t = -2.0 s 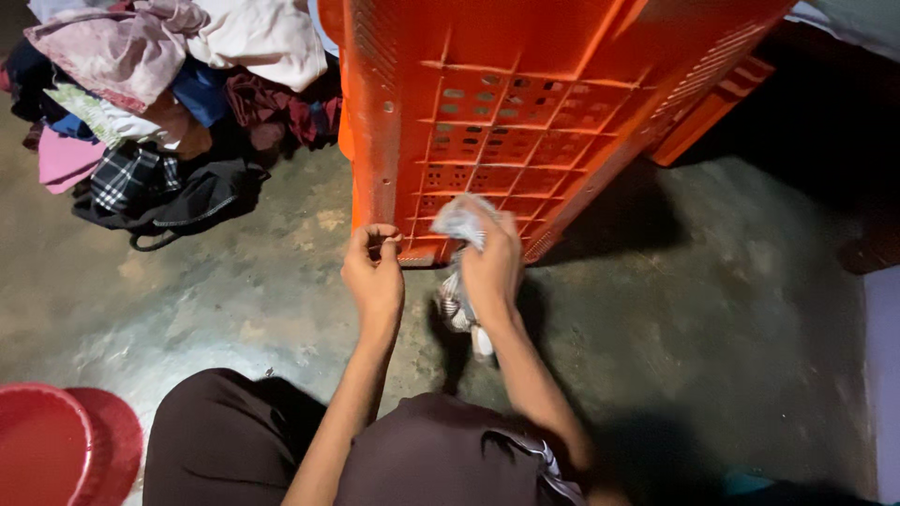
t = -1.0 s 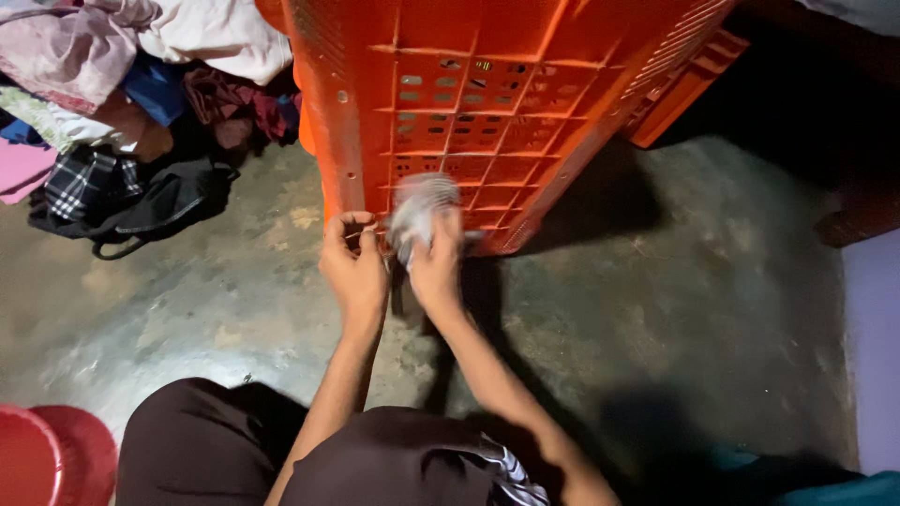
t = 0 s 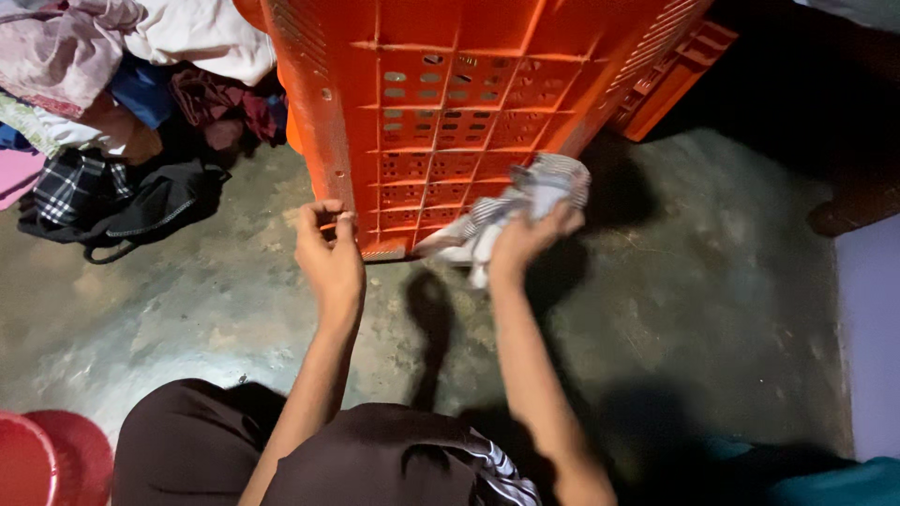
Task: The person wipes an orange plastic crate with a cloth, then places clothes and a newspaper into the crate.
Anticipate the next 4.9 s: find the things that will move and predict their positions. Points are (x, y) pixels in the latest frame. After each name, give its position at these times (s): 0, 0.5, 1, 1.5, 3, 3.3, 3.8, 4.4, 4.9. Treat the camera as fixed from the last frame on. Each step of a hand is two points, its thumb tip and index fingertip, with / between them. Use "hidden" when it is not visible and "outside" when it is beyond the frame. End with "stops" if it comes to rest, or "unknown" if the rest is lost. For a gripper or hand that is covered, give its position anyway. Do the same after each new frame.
striped wiping cloth: (513, 208) (485, 231) (392, 241) (442, 231) (385, 255) (459, 262) (441, 260) (436, 257) (424, 267)
left hand: (344, 214)/(338, 209) (338, 207)/(340, 216) (359, 213)/(360, 225) (360, 220)/(361, 230) (356, 241)/(358, 249) (343, 241)/(349, 255) (332, 239)/(335, 248) (367, 241)/(369, 248) (372, 241)/(373, 246)
right hand: (516, 203)/(553, 178) (518, 221)/(539, 204) (420, 262)/(413, 224) (413, 252)/(419, 233) (410, 260)/(415, 249) (478, 246)/(513, 241) (479, 247)/(501, 237) (435, 271)/(462, 237) (431, 272)/(447, 247)

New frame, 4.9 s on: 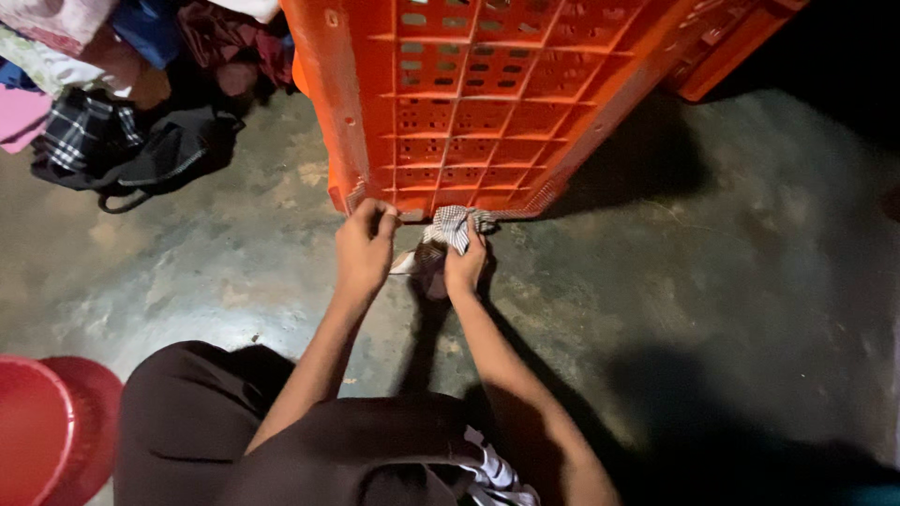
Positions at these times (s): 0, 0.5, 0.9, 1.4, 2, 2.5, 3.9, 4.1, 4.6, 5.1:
striped wiping cloth: (444, 239) (441, 250) (461, 251) (397, 271) (389, 207) (503, 192) (459, 224) (483, 204) (741, 55) (593, 199)
left hand: (390, 209)/(391, 215) (387, 212)/(388, 220) (387, 213)/(387, 222) (375, 212)/(373, 211) (352, 214)/(348, 208) (353, 215)/(346, 205) (422, 218)/(425, 198) (454, 184)/(459, 162) (548, 129)/(528, 83) (545, 88)/(530, 50)
right hand: (451, 244)/(469, 220) (457, 233)/(463, 213) (488, 237)/(495, 214) (386, 250)/(391, 227) (384, 224)/(388, 206) (477, 203)/(521, 167) (470, 195)/(494, 168) (511, 206)/(524, 183) (738, 59)/outside (604, 135)/(634, 91)

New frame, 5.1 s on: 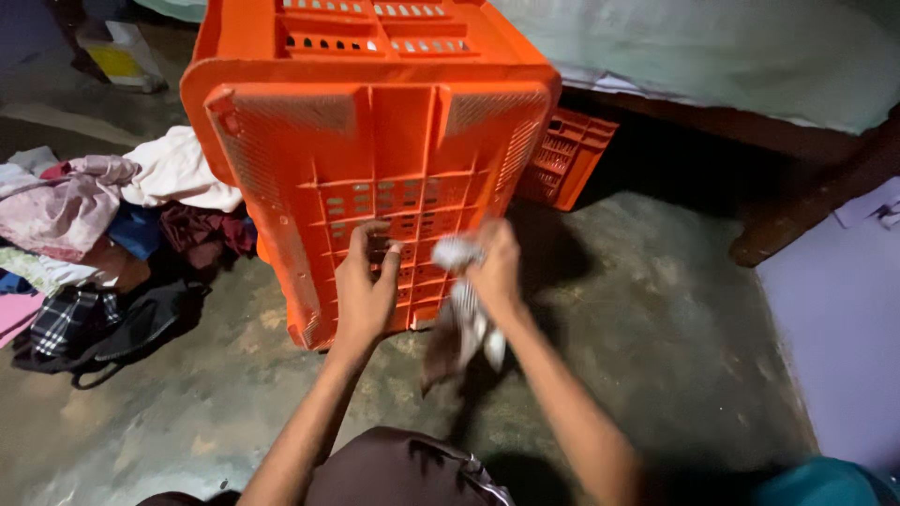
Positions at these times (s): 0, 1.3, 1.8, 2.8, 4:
orange plastic crate: (380, 176) (380, 176) (360, 163) (395, 121) (378, 232)
striped wiping cloth: (464, 298) (392, 256) (480, 132) (418, 221) (477, 421)
left hand: (396, 244)/(384, 224) (306, 192)/(295, 179) (286, 72)/(262, 13) (286, 239)/(293, 196) (341, 321)/(326, 293)
right hand: (461, 256)/(469, 228) (404, 238)/(380, 202) (418, 85)/(416, 42) (458, 227)/(428, 192) (443, 393)/(423, 363)

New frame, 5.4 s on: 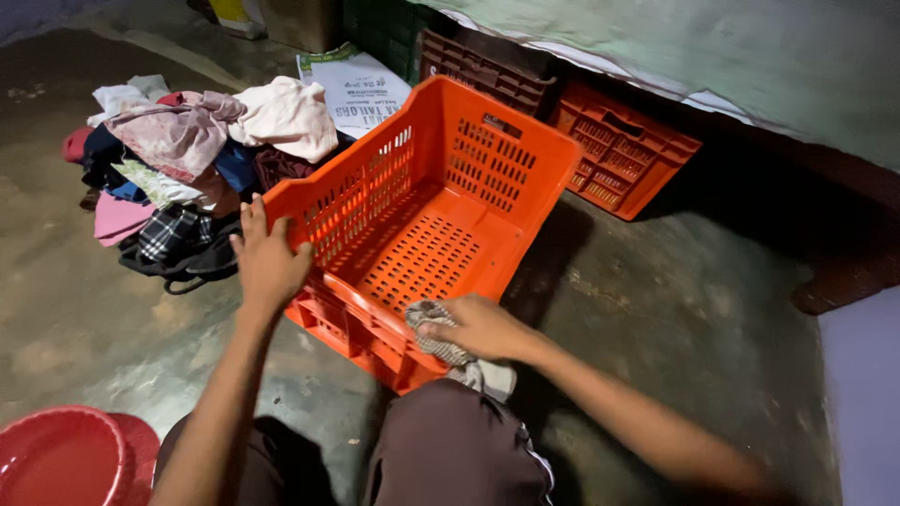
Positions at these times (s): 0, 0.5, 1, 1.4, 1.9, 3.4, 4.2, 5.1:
orange plastic crate: (422, 232) (414, 239) (416, 267) (417, 275) (416, 294) (435, 286) (445, 283) (440, 260)
striped wiping cloth: (453, 349) (511, 285) (468, 342) (498, 320) (508, 230) (381, 292) (381, 319) (361, 257)
left hand: (307, 245)/(284, 218) (352, 279)/(289, 238) (280, 256)/(252, 197) (287, 234)/(308, 187) (307, 256)/(334, 226) (316, 258)/(321, 239) (317, 267)/(324, 241) (295, 213)/(290, 198)
right hand: (424, 332)/(446, 330) (493, 277)/(479, 259) (436, 323)/(430, 309) (461, 292)/(457, 262) (497, 196)/(490, 181) (334, 320)/(324, 297) (338, 351)/(328, 348) (340, 233)/(313, 234)

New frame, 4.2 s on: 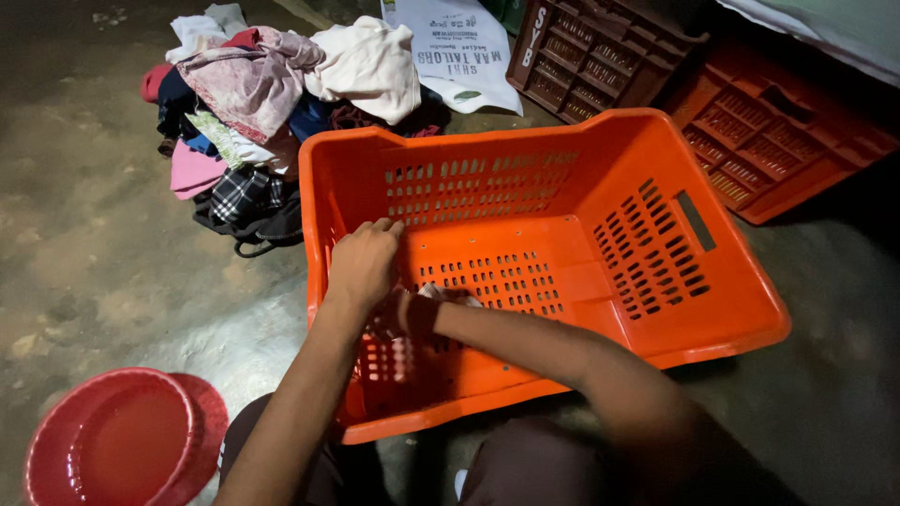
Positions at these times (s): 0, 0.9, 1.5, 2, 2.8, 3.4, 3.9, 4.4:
orange plastic crate: (520, 274) (520, 246) stops
striped wiping cloth: (443, 297) (434, 249) (200, 253) (182, 316) (254, 340) stops
left hand: (385, 262)/(396, 232) (366, 210)/(362, 188) outside/(18, 265) outside (157, 455)/(137, 444) (151, 446)/(156, 458) (167, 453)/(170, 446) (114, 447)/(123, 440)
right hand: (397, 333)/(387, 326) (417, 236)/(385, 234) (169, 231)/(118, 196) (129, 302)/(117, 288) (170, 443)/(159, 429) (173, 438)/(179, 436) (189, 431)/(185, 433) (155, 417)/(154, 419)

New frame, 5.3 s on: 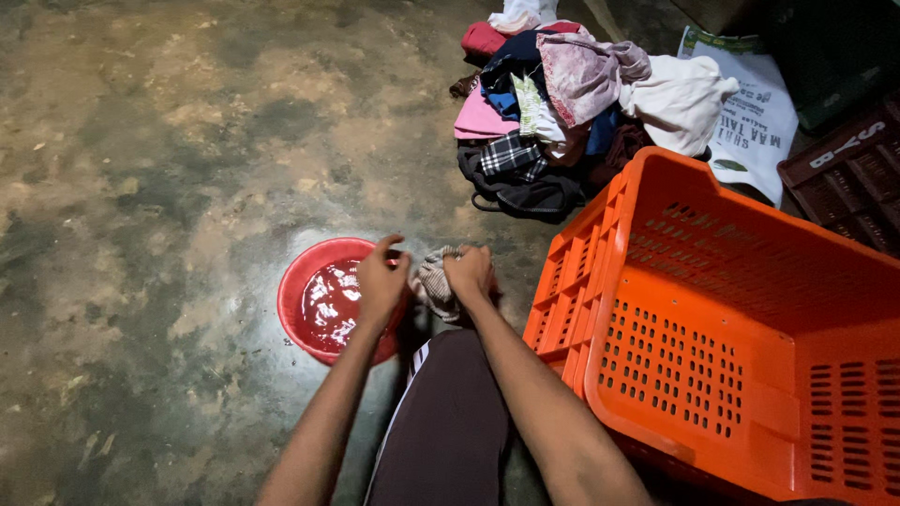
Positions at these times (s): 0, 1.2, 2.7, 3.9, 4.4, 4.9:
orange plastic crate: (731, 337) (731, 337) (731, 337) (697, 327) (754, 334) (762, 337)
striped wiping cloth: (437, 281) (451, 248) (454, 287) stops
left hand: (408, 254)/(398, 236) (446, 244)/(450, 255) (528, 230)/(521, 204) (590, 249)/(613, 197) (698, 242)/(722, 194) (761, 387)/(783, 359)
right hand: (448, 257)/(460, 250) (468, 250)/(461, 245) (531, 215)/(547, 171) (767, 401)/(756, 368) (846, 459)/(827, 429) outside/(871, 496)

